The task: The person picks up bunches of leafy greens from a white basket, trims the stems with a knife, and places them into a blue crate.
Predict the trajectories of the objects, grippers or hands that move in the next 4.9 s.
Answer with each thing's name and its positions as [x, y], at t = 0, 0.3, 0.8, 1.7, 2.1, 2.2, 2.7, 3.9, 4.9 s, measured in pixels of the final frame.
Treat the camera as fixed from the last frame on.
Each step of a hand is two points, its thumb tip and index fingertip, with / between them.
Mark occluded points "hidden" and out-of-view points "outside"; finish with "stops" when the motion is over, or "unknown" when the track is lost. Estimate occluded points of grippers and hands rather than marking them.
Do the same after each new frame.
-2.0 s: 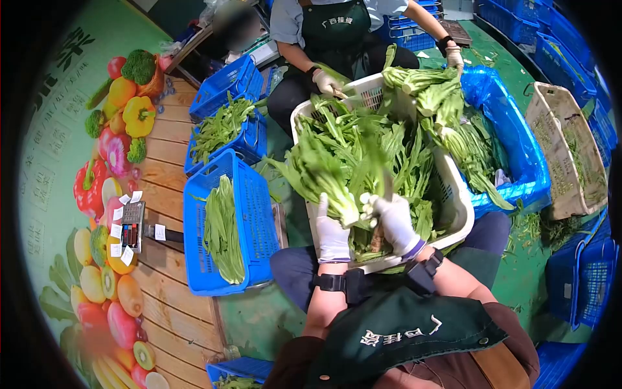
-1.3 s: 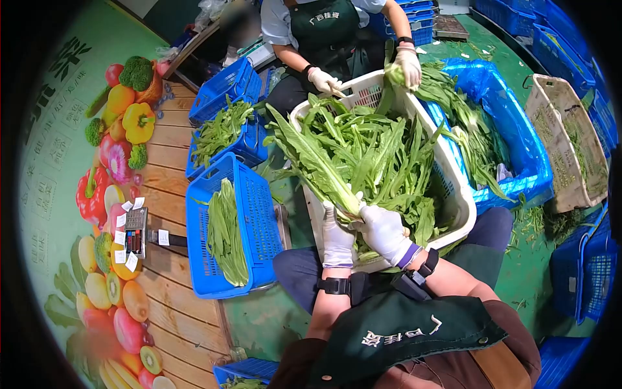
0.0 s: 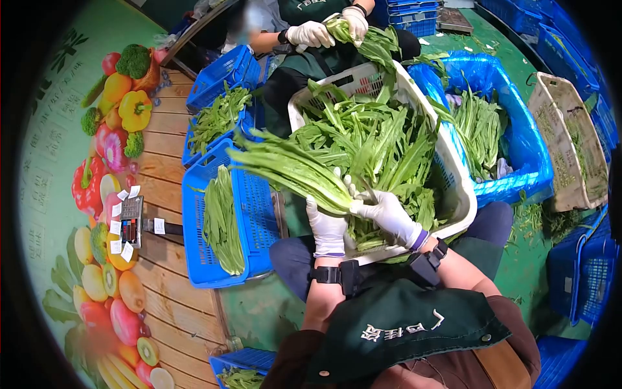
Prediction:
bunch of long leafy greens: [296, 173] [293, 184] [292, 187] [291, 179] [357, 172] [335, 161] [325, 169] [371, 187] [327, 188]
small wooden-handled knife: [367, 196] [368, 194] [363, 201] hidden hidden hidden hidden hidden [365, 173]
left hand: [309, 197]/[325, 172] [328, 197]/[321, 170] [331, 202]/[317, 170] [338, 199]/[336, 193] [404, 161]/[407, 155] [398, 162]/[403, 157] [327, 185]/[335, 177] [393, 173]/[395, 154] [334, 217]/[328, 198]
right hand: [356, 203]/[362, 190] [363, 200]/[364, 191] [362, 206]/[358, 201] [346, 230]/[352, 227] [375, 193]/[373, 195] [370, 193]/[370, 179] [372, 195]/[370, 182] [362, 189]/[380, 158] [371, 184]/[367, 161]

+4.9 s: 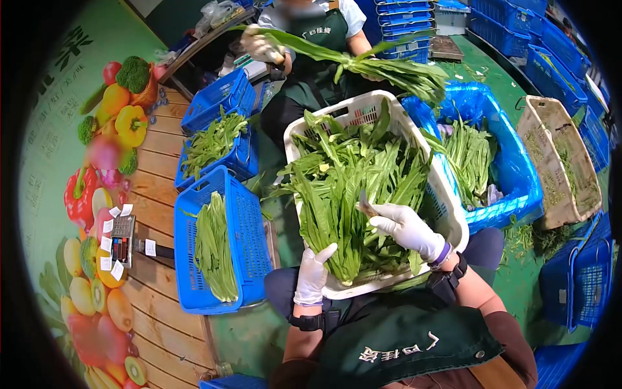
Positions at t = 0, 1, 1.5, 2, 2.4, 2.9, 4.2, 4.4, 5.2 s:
bunch of long leafy greens: [328, 222] [333, 226] [326, 229] [317, 223] [326, 232] [333, 226] [336, 213] [337, 212] [342, 218]
small wooden-handled knife: [367, 209] [387, 193] [344, 233] [286, 282] [339, 214] [348, 207] [360, 205] [369, 196] [396, 195]
left hand: [335, 250]/[329, 231] [326, 253]/[329, 240] [322, 252]/[325, 240] [320, 266]/[324, 255] [328, 250]/[332, 238] [336, 250]/[338, 239] [335, 254]/[333, 245] [336, 255]/[327, 237] [336, 255]/[328, 235]
right hand: [373, 220]/[369, 197] [383, 205]/[386, 174] [371, 218]/[366, 197] [302, 294]/[279, 273] [345, 224]/[341, 193] [350, 218]/[336, 196] [351, 208]/[344, 180] [358, 202]/[355, 178] [367, 173]/[360, 147]

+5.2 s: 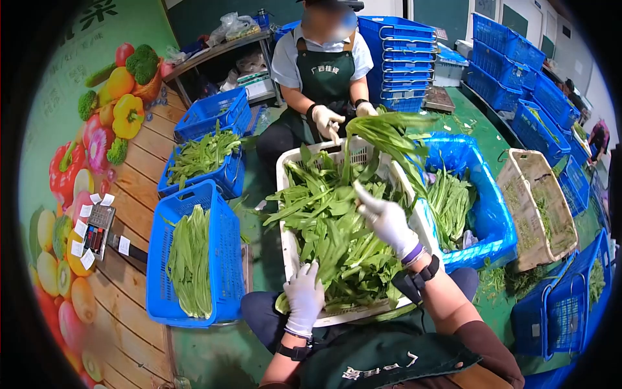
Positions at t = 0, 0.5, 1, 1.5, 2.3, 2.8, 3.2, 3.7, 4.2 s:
bunch of long leafy greens: [328, 248] [317, 257] [312, 259] [317, 274] [322, 245] [325, 232] [334, 237] [335, 238] [338, 243]
small wooden-handled knife: [386, 230] [400, 231] [399, 244] [384, 246] [366, 249] hidden hidden hidden hidden
left hand: [319, 283]/[314, 263] [312, 280]/[312, 271] [307, 283]/[306, 267] [311, 294]/[320, 278] [306, 250]/[320, 248] [319, 247]/[321, 238] [331, 254]/[332, 246] [320, 251]/[324, 248] [325, 253]/[325, 246]
right hand: [361, 209]/[357, 185] [389, 209]/[383, 198] [398, 225]/[378, 223] [359, 235]/[345, 211] [357, 256]/[358, 248] [348, 270]/[350, 241] [351, 256]/[355, 238] [352, 254]/[355, 237] [355, 256]/[354, 248]

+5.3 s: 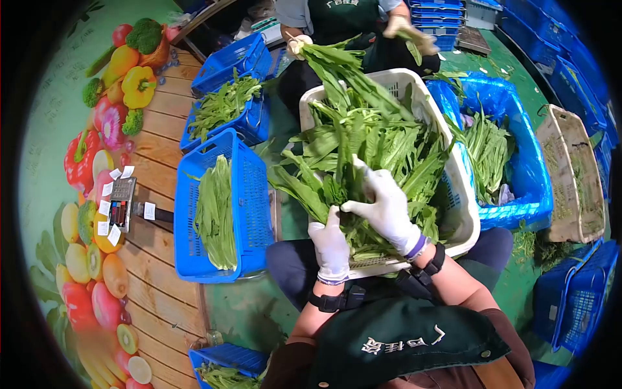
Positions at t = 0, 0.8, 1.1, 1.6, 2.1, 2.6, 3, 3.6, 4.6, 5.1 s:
bunch of long leafy greens: [335, 180] [341, 183] [357, 167] [348, 165] [353, 167] [357, 166] [356, 169] [336, 174] [342, 159] [342, 169]
small wooden-handled knife: [367, 190] [387, 204] [370, 192] [403, 173] [395, 191] [402, 194] [389, 186] [370, 180] [387, 207] [418, 176]
left hand: [335, 210]/[327, 198] [325, 198]/[319, 189] [345, 206]/[351, 200] [370, 209]/[378, 203] [367, 200]/[368, 196] [363, 198]/[362, 194] [364, 201]/[360, 198] [350, 201]/[347, 199] [351, 197]/[345, 193] [347, 198]/[344, 193]
right hand: [348, 203]/[360, 181] [381, 180]/[376, 176] [360, 200]/[371, 196] [382, 181]/[393, 182] [380, 192]/[379, 175] [390, 185]/[383, 174] [376, 188]/[377, 177] [370, 187]/[367, 158] [370, 191]/[372, 191] [408, 177]/[416, 175]

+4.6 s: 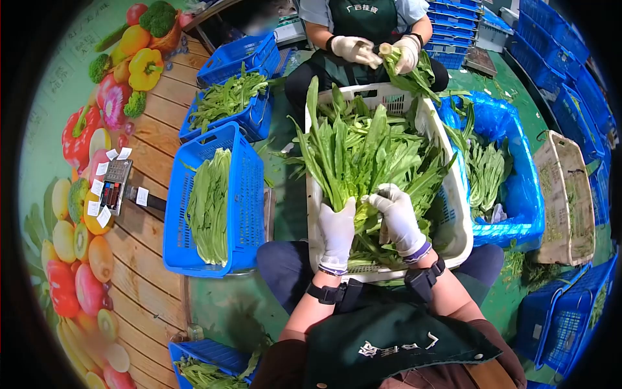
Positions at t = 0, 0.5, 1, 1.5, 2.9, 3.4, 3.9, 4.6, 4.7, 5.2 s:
bunch of long leafy greens: [345, 163] [343, 173] [348, 173] [349, 172] [346, 177] [346, 174] [349, 180] [353, 172] [352, 173] [348, 180]
small wooden-handled knife: [386, 214] [418, 187] [370, 200] [371, 192] [414, 191] [374, 192] [420, 180] [365, 208] [364, 209] [368, 204]
left hand: [349, 201]/[344, 198] [345, 203]/[342, 197] [354, 207]/[352, 200] [353, 204]/[353, 200] [344, 211]/[334, 199] [350, 214]/[338, 198] [348, 214]/[341, 201] [359, 223]/[356, 205] [359, 219]/[356, 201] [355, 219]/[350, 202]
right hand: [370, 196]/[372, 197] [408, 187]/[416, 186] [362, 206]/[367, 193] [358, 208]/[369, 201] [407, 191]/[412, 192] [361, 203]/[367, 192] [410, 181]/[411, 183] [364, 211]/[360, 203] [365, 212]/[358, 203] [362, 215]/[365, 204]

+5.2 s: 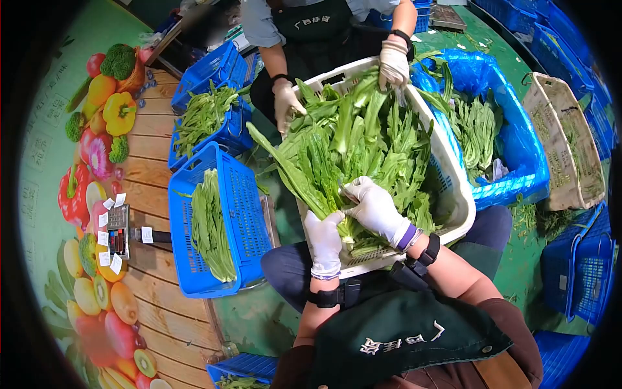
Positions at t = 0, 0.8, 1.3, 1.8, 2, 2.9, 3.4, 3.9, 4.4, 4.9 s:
bunch of long leafy greens: [323, 175] [323, 171] [319, 174] [323, 180] [324, 181] [326, 188] [324, 193] [325, 181] stops
small wooden-handled knife: [349, 195] [403, 170] [363, 206] [342, 170] [351, 178] [355, 170] [354, 198] [347, 199] [350, 196] [347, 188]
left hand: [340, 213]/[332, 197] [330, 206]/[314, 192] [325, 203]/[312, 192] [331, 216]/[319, 201] [327, 215]/[318, 202] [327, 218]/[317, 206] [326, 214]/[322, 203] [335, 215]/[330, 201] [329, 208]/[327, 198] [332, 209]/[328, 198]
right hand: [346, 208]/[346, 195] [393, 169]/[396, 164] [350, 212]/[356, 195] [325, 188]/[336, 167] [333, 189]/[346, 179] [358, 171]/[355, 170] [346, 201]/[338, 188] [341, 197]/[341, 195] [342, 201]/[345, 193] [336, 201]/[343, 193]

